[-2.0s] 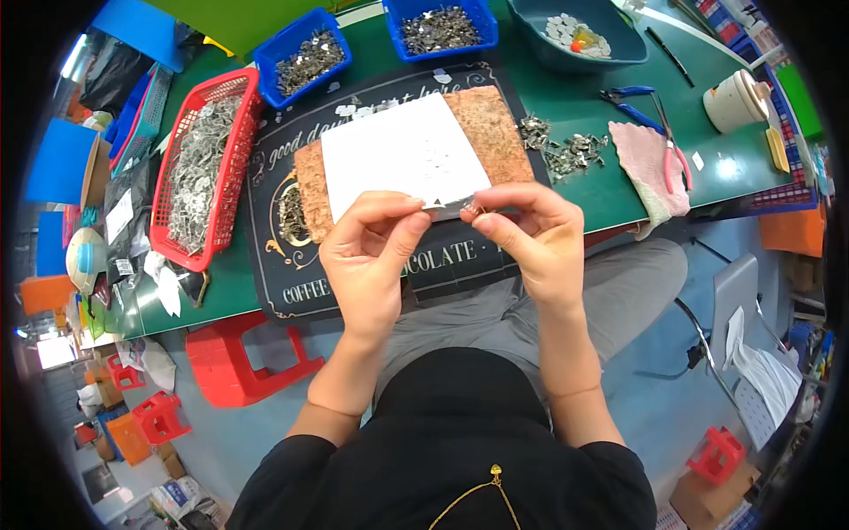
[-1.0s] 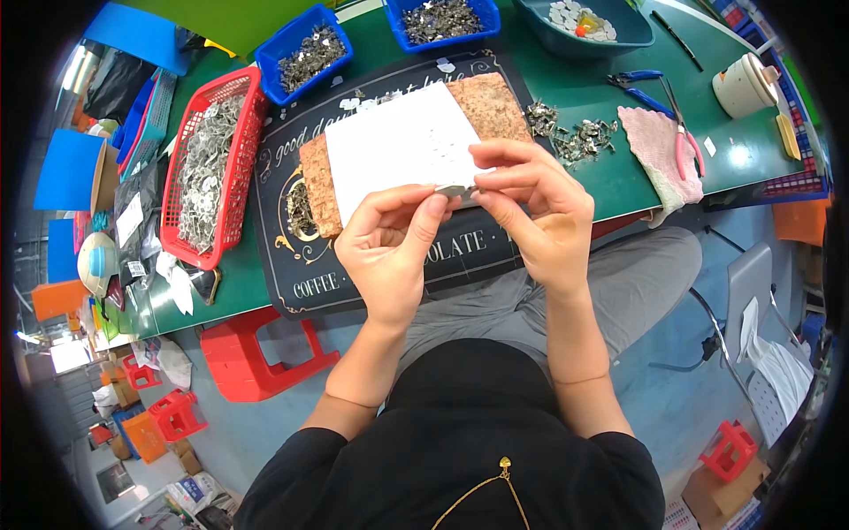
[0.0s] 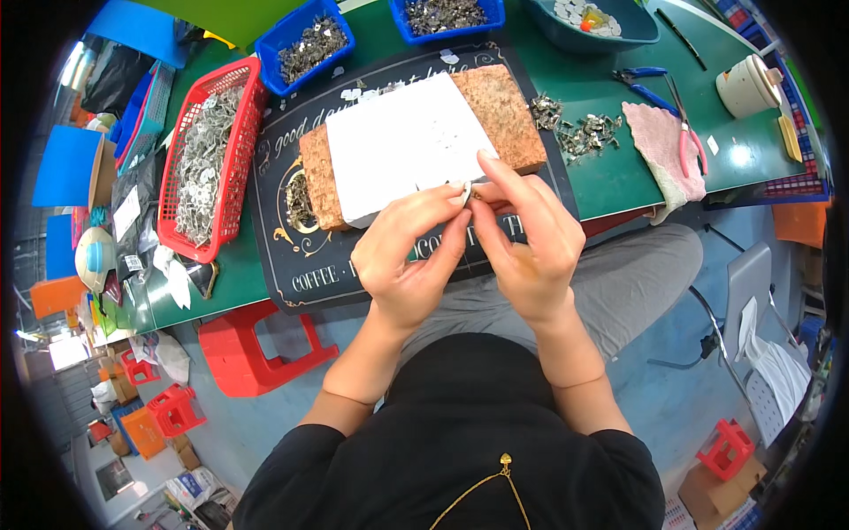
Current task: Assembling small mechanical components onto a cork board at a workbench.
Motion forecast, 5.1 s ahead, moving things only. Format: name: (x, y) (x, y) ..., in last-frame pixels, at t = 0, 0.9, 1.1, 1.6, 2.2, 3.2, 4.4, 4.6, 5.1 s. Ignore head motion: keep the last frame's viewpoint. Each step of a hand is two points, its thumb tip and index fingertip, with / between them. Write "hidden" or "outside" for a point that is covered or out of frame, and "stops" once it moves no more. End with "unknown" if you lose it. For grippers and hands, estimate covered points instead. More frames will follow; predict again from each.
silver metal clip plate: (466, 192) (431, 238) (430, 241) (404, 208) (408, 197) (412, 240) (376, 237) (374, 239) (401, 224)
small metal hinge piece: (474, 196) (435, 244) (437, 248) hidden hidden hidden hidden hidden hidden
left hand: (457, 211)/(450, 196) (425, 244)/(408, 237) (422, 252)/(404, 245) (405, 217)/(388, 180) (411, 205)/(388, 173) (288, 231)/(281, 225) (381, 243)/(359, 239) (374, 240)/(356, 242) (400, 232)/(384, 231)
right hand: (480, 201)/(483, 153) (435, 254)/(438, 233) (436, 262)/(437, 240) (427, 211)/(423, 204) (425, 194)/(418, 184) (433, 244)/(423, 234) (392, 255)/(383, 237) (393, 252)/(384, 245) (424, 236)/(418, 228)

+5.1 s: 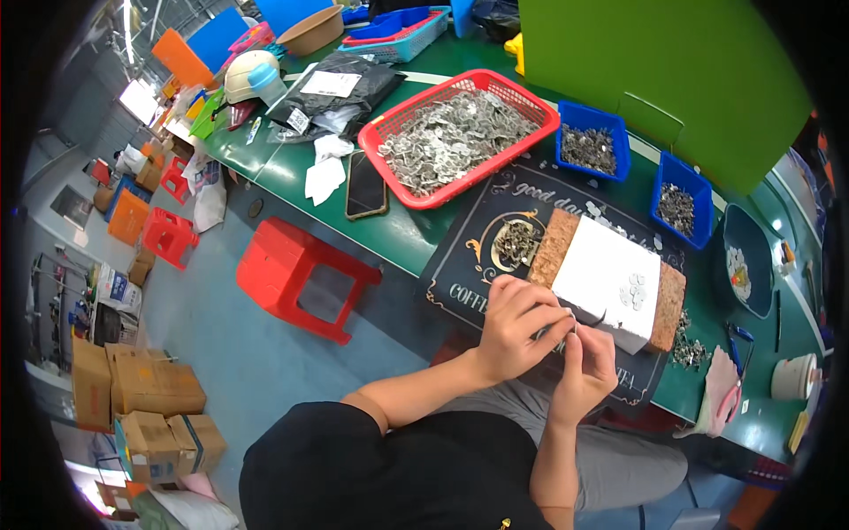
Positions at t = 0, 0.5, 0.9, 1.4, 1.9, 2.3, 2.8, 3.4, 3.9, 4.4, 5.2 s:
silver metal clip plate: (570, 315) (566, 323) (570, 321) (576, 306) (587, 306) hidden hidden hidden hidden hidden hidden
left hand: (566, 320)/(565, 312) (563, 335)/(561, 306) (556, 331)/(560, 312) (566, 308)/(575, 277) (577, 309)/(580, 286) (438, 159)/(433, 145) (550, 265)/(559, 246) (520, 237)/(517, 241) (483, 237)/(478, 226) (492, 244)/(489, 225) (583, 227)/(587, 220)
right hand: (572, 334)/(573, 326) (572, 332)/(573, 326) (576, 334)/(581, 327) (586, 315)/(589, 308) (594, 315)/(599, 308) (678, 345)/(698, 330) (683, 356)/(689, 350) (670, 360)/(678, 355) (680, 353)/(687, 348) (688, 339)/(695, 336) (692, 351)/(696, 341)

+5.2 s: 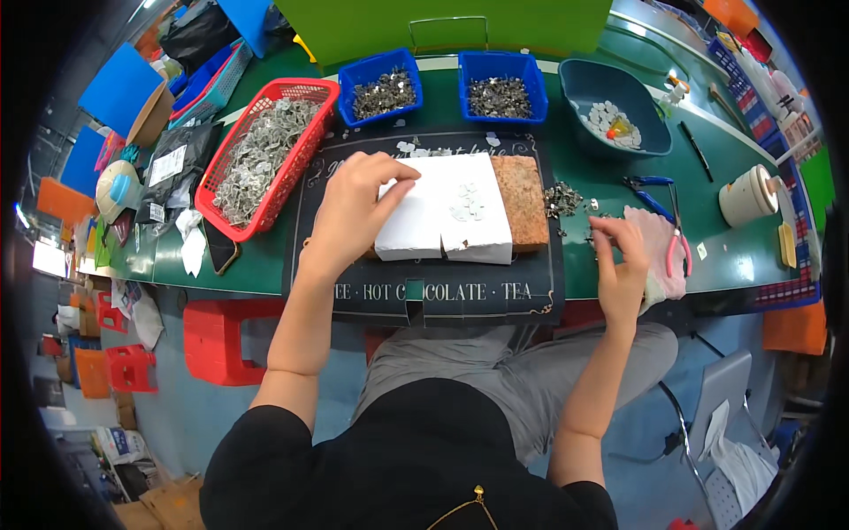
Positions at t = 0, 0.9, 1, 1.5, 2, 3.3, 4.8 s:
silver metal clip plate: hidden hidden (439, 210) (484, 248) (504, 262) (461, 268) (407, 282)
small metal hinge piece: (590, 237) (556, 248) (546, 253) (522, 264) (508, 268) hidden hidden
left hand: (396, 176)/(398, 167) (403, 153)/(404, 151) (431, 208)/(437, 203) (477, 257)/(484, 240) (493, 270)/(499, 253) (445, 273)/(444, 241) (333, 239)/(326, 233)
right hand: (598, 234)/(596, 222) (563, 243)/(553, 236) (552, 248)/(543, 243) (513, 268)/(525, 247) (518, 265)/(528, 238) (476, 271)/(480, 265) (416, 290)/(410, 275)

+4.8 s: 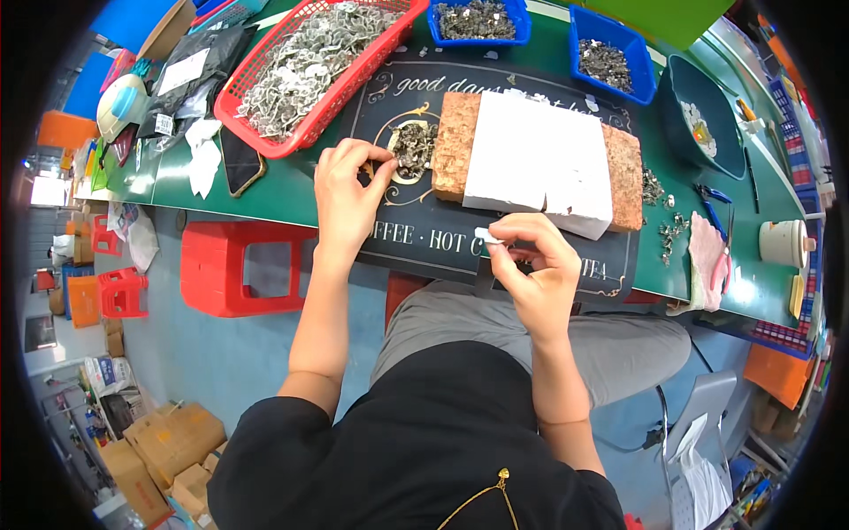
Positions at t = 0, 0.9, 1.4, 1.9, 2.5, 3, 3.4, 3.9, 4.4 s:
silver metal clip plate: (487, 236) (497, 224) (474, 237) (484, 229) (476, 230) (475, 226) (476, 223) (474, 202) (476, 196)
left hand: (389, 167)/(383, 159) (467, 223)/(469, 202) (466, 220)/(463, 198) (478, 239)/(472, 225) (467, 241)/(460, 227) (467, 231)/(458, 202) (464, 232)/(460, 205) (470, 209)/(467, 175) (471, 199)/(465, 171)
right hand: (495, 246)/(494, 228) (506, 234)/(501, 223) (484, 244)/(481, 236) (496, 239)/(491, 233) (485, 243)/(489, 230) (486, 239)/(490, 225) (490, 238)/(493, 225) (492, 217)/(493, 205) (493, 202)/(493, 189)

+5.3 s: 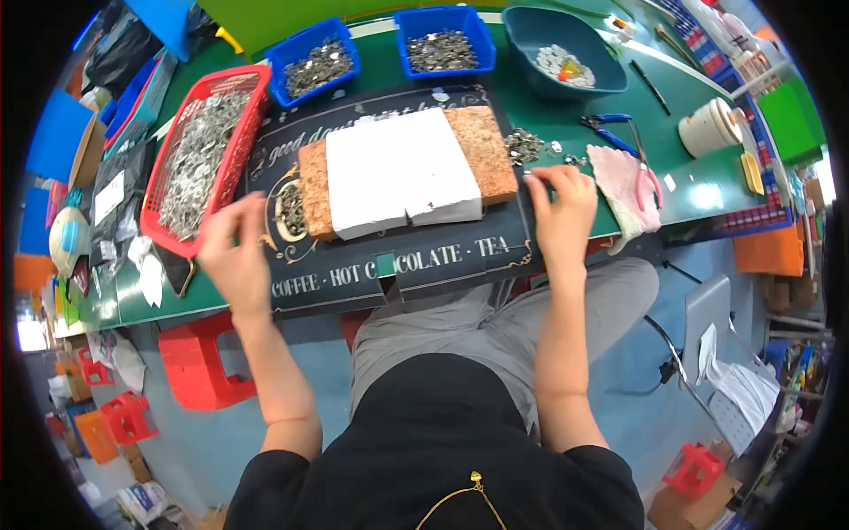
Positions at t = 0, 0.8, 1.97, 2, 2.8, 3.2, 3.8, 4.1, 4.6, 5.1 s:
silver metal clip plate: hidden (417, 222) (424, 254) (423, 254) (387, 224) (383, 217) (377, 249) (367, 231) (367, 240) (367, 239)
small metal hinge piece: (527, 174) (495, 222) (422, 262) (422, 262) hidden hidden hidden hidden hidden hidden
tiny metal spring tab: hidden hidden hidden hidden hidden hidden (291, 202) (346, 240) (359, 240) hidden
left hand: (254, 204)/(249, 196) (403, 227)/(409, 212) (412, 259)/(419, 242) (412, 258)/(419, 242) (380, 230)/(375, 187) (380, 221)/(368, 182) (292, 211)/(290, 200) (349, 253)/(337, 233) (361, 255)/(335, 231) (363, 249)/(346, 226)
right hand: (531, 180)/(538, 173) (502, 218)/(495, 220) (425, 271)/(428, 252) (424, 270)/(428, 252) (401, 224)/(399, 221) (399, 214)/(401, 210) (386, 258)/(378, 239) (371, 247)/(367, 229) (378, 254)/(372, 238) (381, 251)/(372, 236)

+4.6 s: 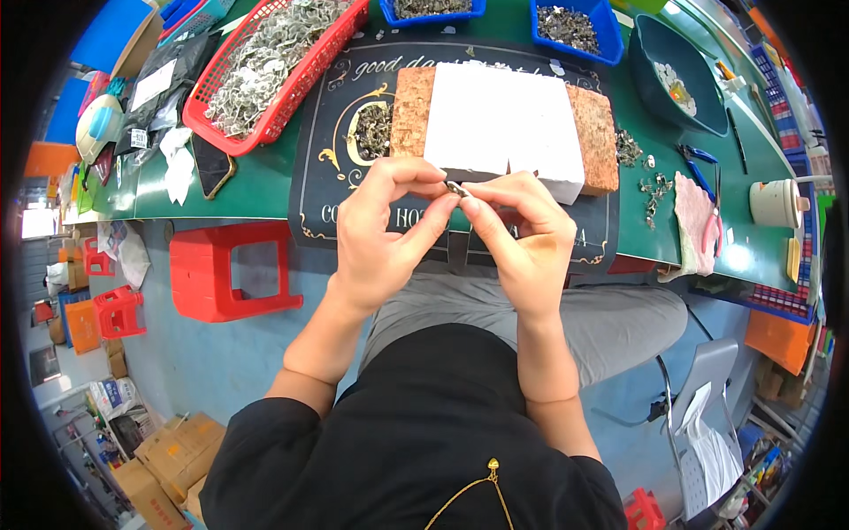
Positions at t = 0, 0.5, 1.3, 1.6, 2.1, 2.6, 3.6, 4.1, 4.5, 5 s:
silver metal clip plate: (458, 188) (457, 187) (464, 189) (463, 187) (458, 172) (452, 161) hidden hidden hidden hidden
small metal hinge piece: hidden hidden hidden hidden hidden hidden (648, 166) (599, 196) (593, 193) (590, 200)
left hand: (445, 202)/(426, 167) (449, 197)/(436, 165) (458, 196)/(456, 182) (456, 202)/(452, 182) (454, 178)/(453, 145) (441, 162)/(443, 136) (331, 106)/(331, 92) (519, 120)/(526, 104) (521, 122)/(528, 109) (516, 113)/(510, 105)
right hand: (465, 206)/(464, 188) (466, 204)/(468, 185) (473, 204)/(471, 186) (482, 201)/(482, 184) (472, 173)/(471, 164) (466, 168)/(464, 160) (652, 177)/(649, 170) (605, 203)/(599, 188) (595, 198)/(593, 179) (585, 209)/(594, 189)

